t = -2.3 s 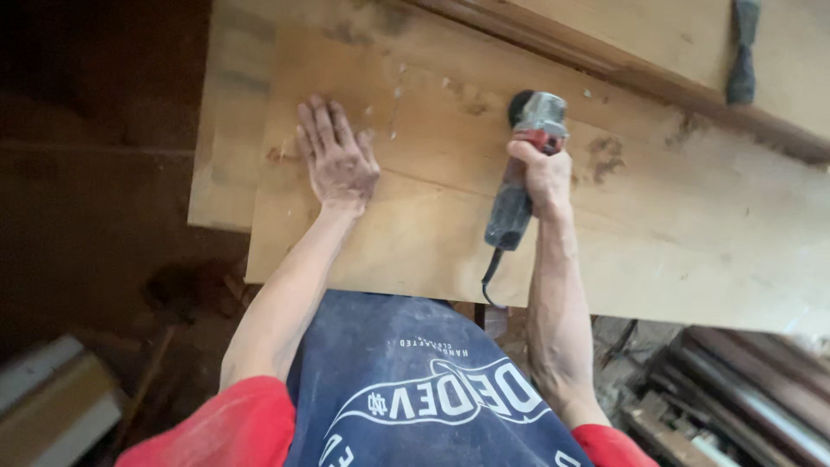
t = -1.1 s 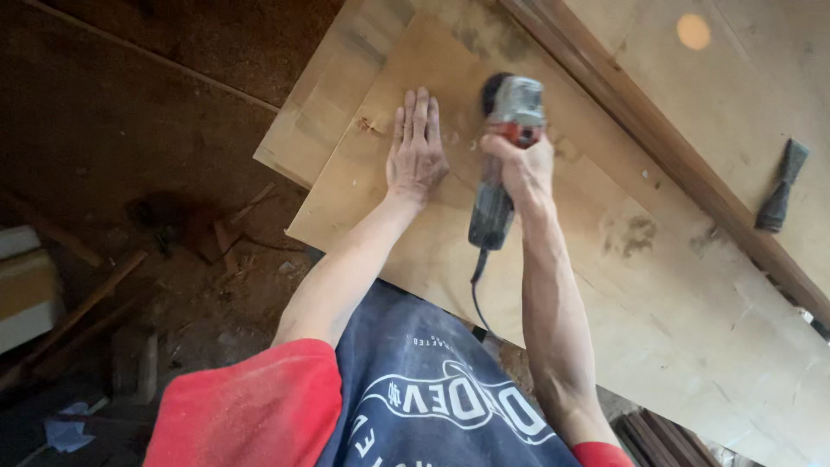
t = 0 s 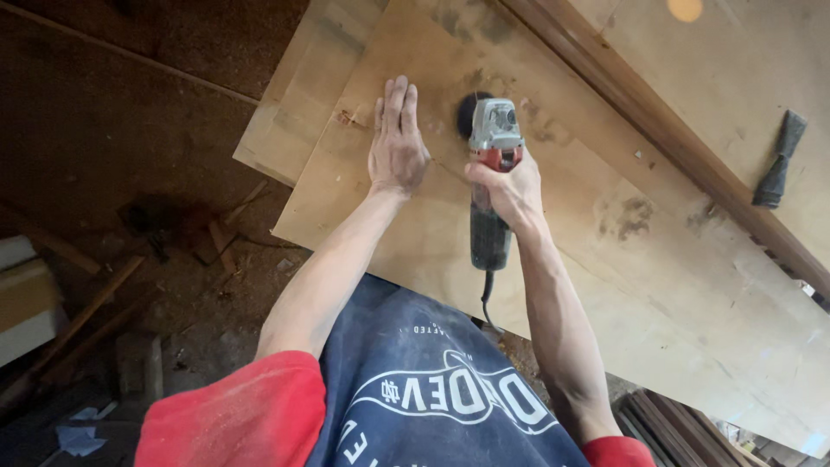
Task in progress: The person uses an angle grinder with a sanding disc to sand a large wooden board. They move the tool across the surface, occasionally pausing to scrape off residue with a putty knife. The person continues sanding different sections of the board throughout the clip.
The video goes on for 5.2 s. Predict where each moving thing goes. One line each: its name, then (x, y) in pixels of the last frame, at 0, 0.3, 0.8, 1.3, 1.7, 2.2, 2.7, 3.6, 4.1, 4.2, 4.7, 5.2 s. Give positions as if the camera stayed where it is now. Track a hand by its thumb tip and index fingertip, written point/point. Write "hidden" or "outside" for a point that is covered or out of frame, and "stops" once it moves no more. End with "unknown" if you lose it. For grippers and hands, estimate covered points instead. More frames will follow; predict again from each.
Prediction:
red and grey angle grinder: (493, 176) (493, 179) (460, 169) (519, 157) (551, 181) (504, 147) (550, 178) (508, 214) (438, 207) (449, 186) (420, 180) (381, 180)
left hand: (408, 130)/(409, 87) (407, 131)/(408, 89) (402, 121)/(398, 87) (419, 118)/(414, 87) (434, 124)/(421, 93) (418, 124)/(414, 91) (432, 132)/(423, 95) (411, 118)/(410, 89) (342, 154)/(312, 123) (338, 152)/(310, 122) (333, 158)/(312, 127) (316, 156)/(293, 127)
right hand: (469, 173)/(481, 155) (471, 172)/(484, 155) (440, 160)/(464, 142) (500, 144)/(514, 131) (538, 159)/(548, 149) (489, 124)/(501, 118) (543, 150)/(552, 145) (487, 199)/(500, 182) (419, 191)/(447, 174) (416, 187)/(435, 172) (391, 182)/(409, 164) (357, 176)/(371, 154)

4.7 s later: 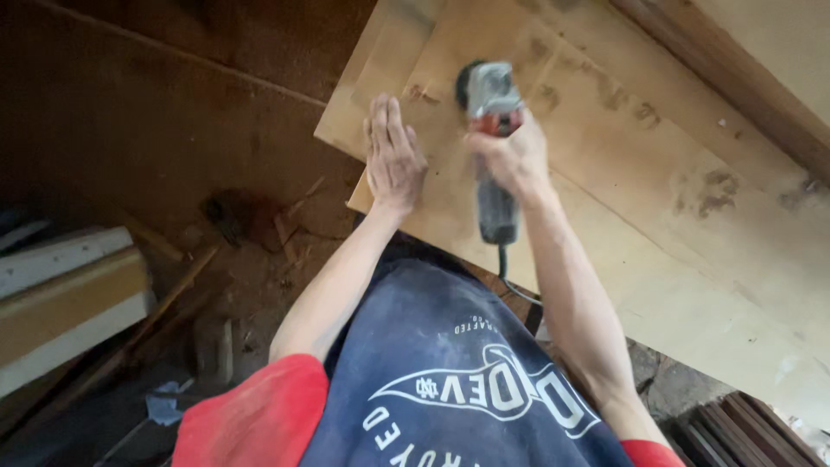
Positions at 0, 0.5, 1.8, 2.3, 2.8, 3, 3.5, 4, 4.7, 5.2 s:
red and grey angle grinder: (495, 147) (458, 147) (477, 153) (457, 155) (598, 254) (563, 237) (549, 217) (665, 321) (682, 279) (627, 280)
left hand: (408, 132)/(390, 102) (394, 129)/(375, 101) (400, 135)/(374, 108) (402, 137)/(380, 108) (454, 171)/(449, 126) (452, 166)/(450, 121) (462, 182)/(462, 137) (546, 221)/(561, 175) (557, 218)/(580, 183) (555, 210)/(573, 172)
right hand: (468, 149)/(484, 132) (436, 143)/(449, 122) (443, 139)/(455, 119) (431, 145)/(461, 130) (591, 231)/(598, 225) (551, 222)/(566, 216) (540, 202)/(562, 197) (670, 301)/(667, 300) (682, 262)/(693, 259) (647, 267)/(626, 256)

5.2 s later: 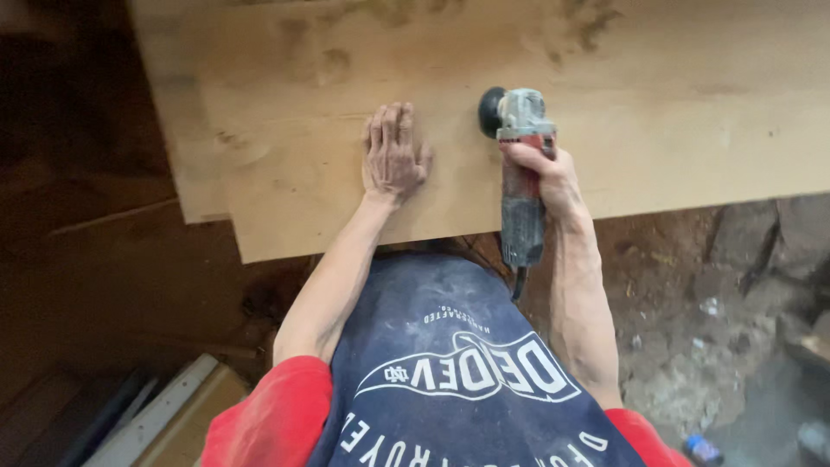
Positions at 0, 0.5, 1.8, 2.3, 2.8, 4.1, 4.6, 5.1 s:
red and grey angle grinder: (523, 171) (529, 197) (561, 212) (589, 213) (612, 240) (655, 239) (649, 228) (632, 226)
long curved wood veneer strip: hidden hidden (470, 134) hidden hidden (447, 141) stops
pale tapered wood veneer strip: hidden hidden hidden hidden hidden hidden (558, 112) (406, 134)
left hand: (426, 149)/(406, 105) (408, 136)/(393, 116) (424, 151)/(426, 148) (308, 92)/(306, 87) (546, 126)/(535, 120) (581, 108)/(583, 100) (549, 126)/(551, 120) (488, 194)/(493, 191)
right hand: (524, 148)/(513, 146) (567, 187)/(529, 174) (591, 218)/(559, 197) (611, 219)/(581, 198) (639, 248)/(609, 223) (675, 246)/(654, 219) (684, 229)/(650, 209) (698, 225)/(634, 197)

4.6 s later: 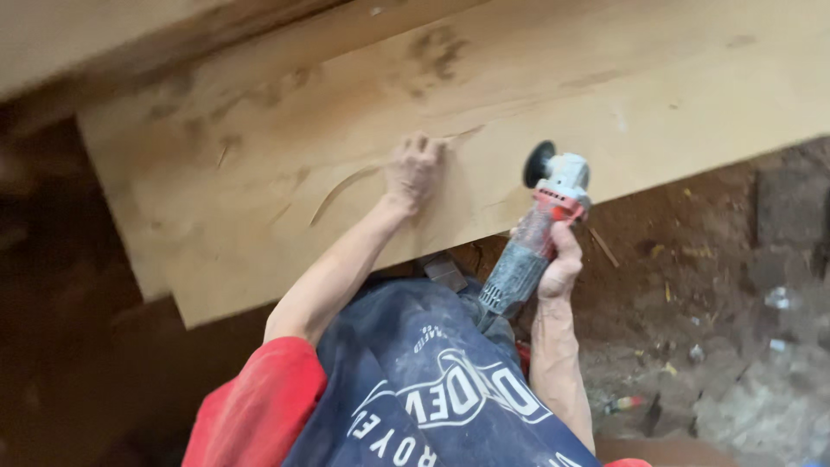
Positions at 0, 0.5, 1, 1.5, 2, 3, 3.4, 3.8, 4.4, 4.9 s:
red and grey angle grinder: (539, 230) (505, 232) (433, 257) (363, 278) (351, 272) (309, 255) (307, 250) (331, 206) (237, 171) (322, 101)
pale tapered wood veneer strip: (454, 136) (304, 187) (146, 241) stops
left hand: (436, 151)/(437, 146) (368, 228)/(373, 225) (275, 209)/(240, 189) (266, 179)/(267, 175) (291, 205)/(294, 202) (359, 323)/(354, 289) (349, 325)/(348, 310) (263, 229)/(246, 216) (269, 229)/(237, 209) (304, 196)/(266, 157)
right hand: (568, 224)/(541, 210) (553, 220)/(502, 203) (467, 252)/(431, 229) (388, 273)/(368, 247) (372, 264)/(357, 240) (305, 258)/(318, 239) (285, 259)/(302, 234) (308, 206)/(332, 174) (206, 175)/(239, 154) (292, 103)/(310, 89)

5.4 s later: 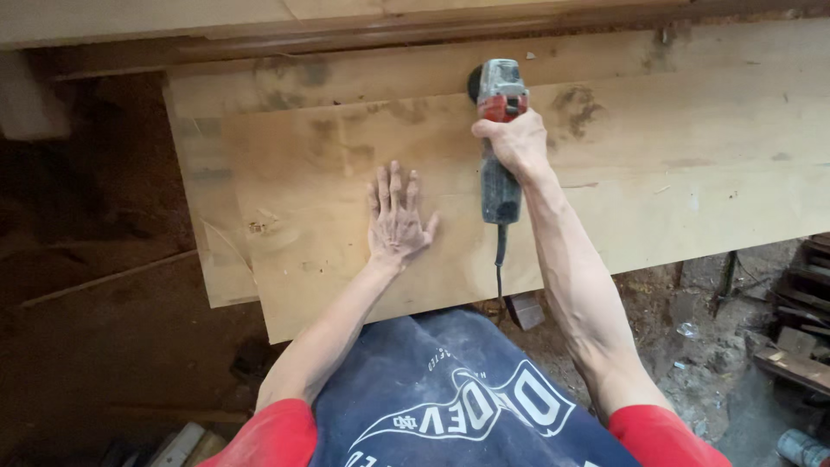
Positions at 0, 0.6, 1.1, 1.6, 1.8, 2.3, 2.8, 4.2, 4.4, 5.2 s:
red and grey angle grinder: (501, 137) (502, 145) (602, 151) (608, 165) (610, 172) (605, 140) (553, 136) (305, 307) (348, 326) (697, 306)
left hand: (435, 218)/(411, 173) (449, 210)/(425, 159) (455, 205)/(433, 155) (458, 207)/(436, 158) (456, 204)/(436, 154) (459, 203)/(437, 154) (458, 208)/(436, 157) (173, 324)/(150, 315) (236, 299)/(220, 286) (516, 267)/(502, 224)
right hand: (475, 130)/(488, 123) (482, 140)/(494, 126) (581, 137)/(589, 137) (593, 151)/(601, 151) (586, 159)/(591, 163) (577, 128)/(588, 131) (530, 131)/(540, 123) (304, 343)/(325, 302) (350, 361)/(369, 317) (682, 297)/(680, 282)

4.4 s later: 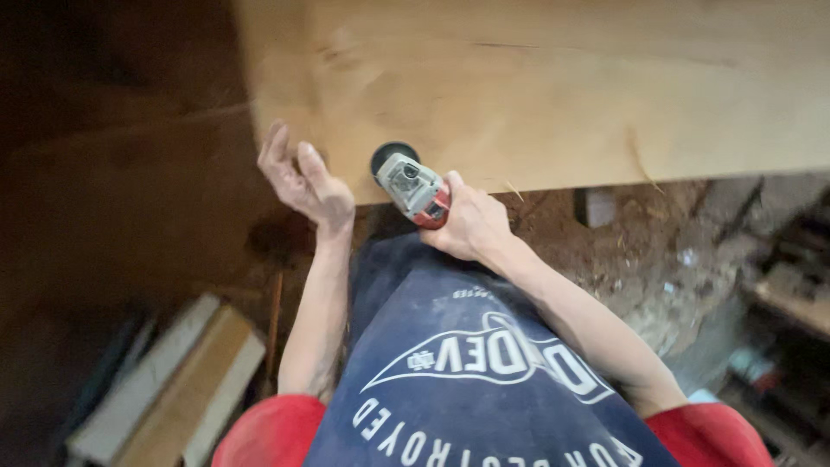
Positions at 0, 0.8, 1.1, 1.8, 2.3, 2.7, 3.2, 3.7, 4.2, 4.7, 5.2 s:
red and grey angle grinder: (423, 198) (784, 220) (713, 181) outside outside outside outside outside outside outside outside
left hand: (303, 150)/(283, 130) (598, 159)/(600, 103) (601, 150)/(600, 96) (678, 123)/(678, 58) (742, 110)/(744, 46) (758, 106)/(761, 44) (757, 103)/(753, 42) (758, 101)/(755, 41) (742, 99)/(745, 43) (748, 97)/(746, 44) (748, 95)/(747, 41)
right hand: (425, 236)/(447, 192) (774, 209)/(772, 194) (705, 186)/(712, 159) outside outside outside outside outside outside outside outside

